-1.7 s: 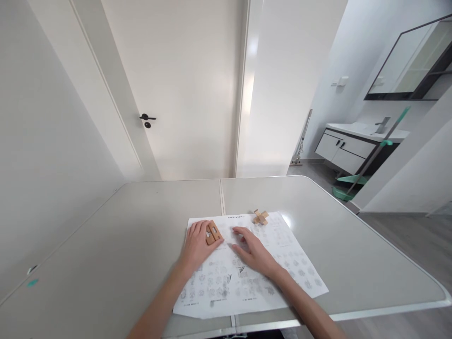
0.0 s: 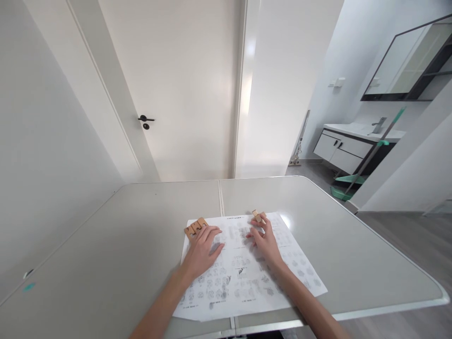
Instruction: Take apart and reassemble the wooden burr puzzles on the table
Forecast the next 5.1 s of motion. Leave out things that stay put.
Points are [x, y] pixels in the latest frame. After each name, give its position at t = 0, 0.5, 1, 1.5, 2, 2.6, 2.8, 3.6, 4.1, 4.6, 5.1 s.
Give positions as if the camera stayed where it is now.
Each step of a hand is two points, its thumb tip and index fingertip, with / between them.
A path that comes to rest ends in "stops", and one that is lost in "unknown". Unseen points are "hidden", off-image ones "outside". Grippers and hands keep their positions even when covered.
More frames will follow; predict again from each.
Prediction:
light notched wooden block: [258, 218] [247, 220] [225, 245] [225, 246] [224, 247] [225, 248] [225, 249] [227, 247] [226, 247] [223, 244] [223, 244]
light notched wooden block: [258, 218] [247, 219] [228, 245] [228, 246] [227, 248] [229, 247] [229, 248] [227, 247] [228, 246] [224, 244] [224, 244]
light notched wooden block: [260, 218] [249, 219] [229, 245] [229, 245] [229, 246] [230, 247] [231, 249] [232, 249] [231, 248] [228, 244] [228, 243]
left hand: [222, 244]/[224, 234] [222, 244]/[224, 235] [233, 259]/[230, 235] [233, 261]/[229, 238] [233, 260]/[228, 244] [231, 255]/[228, 248] [231, 255]/[228, 251] [229, 250]/[225, 252] [230, 249]/[226, 250] [221, 236]/[223, 245] [223, 238]/[227, 245]
right hand: [252, 228]/[259, 214] [248, 224]/[249, 224] [236, 242]/[236, 246] [232, 248]/[231, 247] [232, 251]/[232, 245] [228, 264]/[227, 237] [231, 262]/[227, 240] [232, 265]/[226, 239] [232, 263]/[225, 239] [233, 250]/[229, 243] [234, 248]/[230, 242]

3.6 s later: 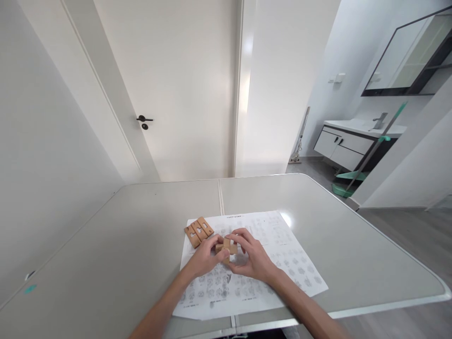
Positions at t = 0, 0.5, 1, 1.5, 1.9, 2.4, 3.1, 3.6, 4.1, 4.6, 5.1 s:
light notched wooden block: [226, 247] [226, 246] [222, 243] [222, 243] [224, 245] [226, 247] [222, 243] [223, 243] [220, 245] [220, 243] [215, 235]
light notched wooden block: [231, 249] [231, 247] [227, 243] [227, 242] [230, 247] [232, 247] [227, 243] [229, 240] [231, 242] [222, 240] [216, 228]
left hand: [228, 249]/[224, 251] [230, 248]/[226, 249] [220, 236]/[223, 245] [223, 237]/[226, 244] [229, 247]/[226, 249] [228, 246]/[227, 250] [219, 233]/[226, 240] [231, 256]/[226, 226] [232, 259]/[230, 230] [227, 246]/[228, 226] [221, 237]/[211, 215]
right hand: [231, 264]/[225, 239] [232, 262]/[224, 239] [233, 250]/[229, 242] [233, 247]/[230, 241] [227, 261]/[224, 235] [229, 260]/[225, 238] [233, 248]/[228, 241] [235, 244]/[230, 237] [236, 246]/[229, 238] [230, 257]/[227, 233] [231, 250]/[233, 230]

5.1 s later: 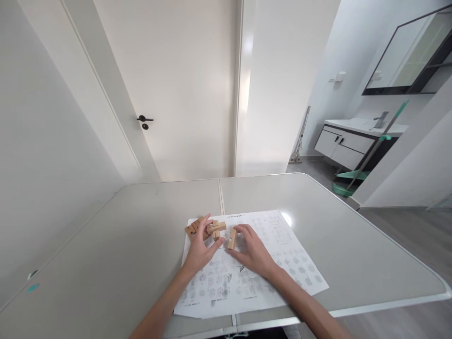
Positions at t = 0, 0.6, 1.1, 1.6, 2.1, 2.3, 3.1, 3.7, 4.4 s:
light notched wooden block: [215, 234] [226, 245] [224, 241] [226, 243] [225, 244] [219, 251] [208, 245] stops
light notched wooden block: [232, 239] [236, 244] [236, 244] [236, 244] [234, 242] [224, 247] [213, 242] stops
light notched wooden block: [217, 227] [226, 234] [233, 237] [244, 242] [240, 242] [229, 244] [219, 242] stops
left hand: [221, 237]/[211, 215] [230, 253]/[222, 221] [229, 252]/[223, 223] [231, 258]/[227, 228] [232, 259]/[228, 230] [232, 256]/[231, 234] [174, 215]/[178, 217] [181, 220]/[182, 224] [184, 223]/[184, 227]
right hand: [232, 249]/[233, 229] [237, 241]/[233, 232] [242, 233]/[240, 235] [247, 230]/[244, 237] [240, 233]/[238, 233] [234, 243]/[229, 240] [239, 243]/[233, 243] stops

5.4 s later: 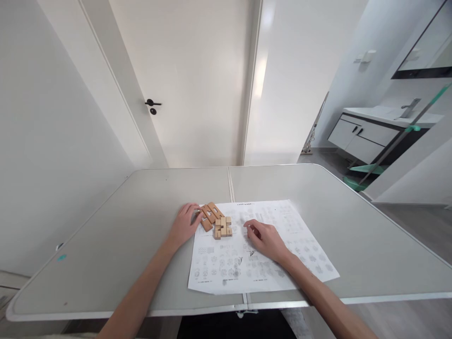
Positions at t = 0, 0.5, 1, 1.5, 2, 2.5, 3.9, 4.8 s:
dark flat wooden slat with side notch: [206, 221] [204, 221] [203, 219] [205, 218] hidden hidden hidden [257, 227]
dark flat slotted wooden slat: [209, 214] [210, 216] [208, 215] [210, 213] [212, 215] [199, 212] [205, 212] [262, 227]
dark flat slotted wooden slat: [215, 211] [215, 210] [215, 212] [217, 210] [216, 209] [203, 206] [210, 207] [267, 220]
left hand: [201, 213]/[202, 211] [210, 226]/[210, 213] [209, 225]/[205, 207] [216, 221]/[208, 204] [220, 216]/[212, 203] [208, 211]/[199, 199] [214, 214]/[205, 197] [267, 242]/[264, 202]
right hand: [250, 229]/[245, 229] [250, 229]/[244, 230] [249, 230]/[244, 230] [248, 229]/[242, 229] [247, 231]/[241, 231] [243, 241]/[232, 232] [247, 231]/[240, 229] [263, 205]/[247, 213]

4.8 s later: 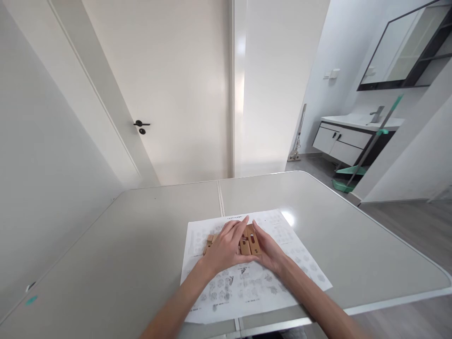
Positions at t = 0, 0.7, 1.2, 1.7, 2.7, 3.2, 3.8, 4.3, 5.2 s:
dark flat wooden slat with side notch: [244, 246] [247, 228] [246, 231] [246, 232] [238, 227] [230, 220] [230, 220] [240, 235] [238, 235]
dark flat slotted wooden slat: [251, 244] [255, 234] [253, 236] [253, 237] [252, 226] [239, 235] [232, 247] hidden hidden
dark flat slotted wooden slat: [254, 237] [260, 237] [259, 238] [259, 240] [258, 231] [249, 237] [245, 237] [252, 233] [248, 227]
light notched wooden block: [209, 244] [209, 244] [191, 239] stops
light notched wooden block: [211, 246] [211, 246] [196, 237] stops
light notched wooden block: [218, 242] [218, 242] [202, 235] [202, 239] stops
left hand: [258, 260]/[251, 217] [249, 250]/[242, 219] [231, 239]/[223, 215] [244, 252]/[242, 229] [236, 234]/[232, 247] [228, 228]/[234, 228] [225, 226]/[234, 231] [235, 234]/[231, 247] [232, 233]/[230, 246]
right hand: [251, 220]/[237, 229] [254, 219]/[246, 218] [254, 222]/[246, 221] [253, 220]/[244, 221] [257, 218]/[250, 224] [243, 230]/[238, 238] [238, 235]/[234, 241] [257, 218]/[242, 224] [245, 234]/[243, 215]

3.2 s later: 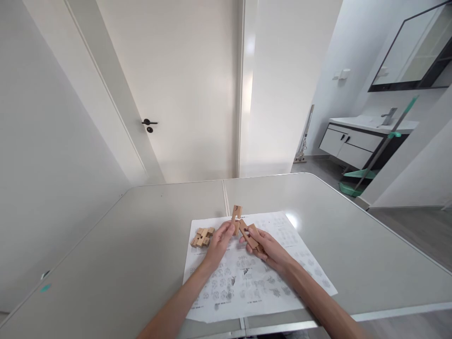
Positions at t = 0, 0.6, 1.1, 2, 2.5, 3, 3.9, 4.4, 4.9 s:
dark flat wooden slat with side notch: [236, 218] [236, 218] [246, 234] [244, 233] [235, 226] [238, 223] [237, 223] [237, 222] [233, 218]
dark flat slotted wooden slat: [246, 234] [238, 244] hidden hidden hidden hidden [230, 249] stops
dark flat slotted wooden slat: [256, 235] [251, 236] [258, 232] [254, 226] [244, 223] [235, 228] [236, 227] [235, 227] [232, 223]
left hand: [234, 226]/[240, 226] [232, 224]/[240, 229] [241, 232]/[237, 245] [238, 231]/[235, 244] [230, 225]/[230, 237] [231, 226]/[232, 237] [234, 228]/[236, 236] [234, 227]/[237, 234] [231, 224]/[235, 230]
right hand: [249, 228]/[244, 237] [245, 233]/[239, 239] [263, 217]/[248, 222] [251, 233]/[249, 214] [248, 235]/[244, 218] [247, 243]/[234, 230] [251, 240]/[241, 230] [253, 242]/[240, 231] [244, 239]/[243, 234]

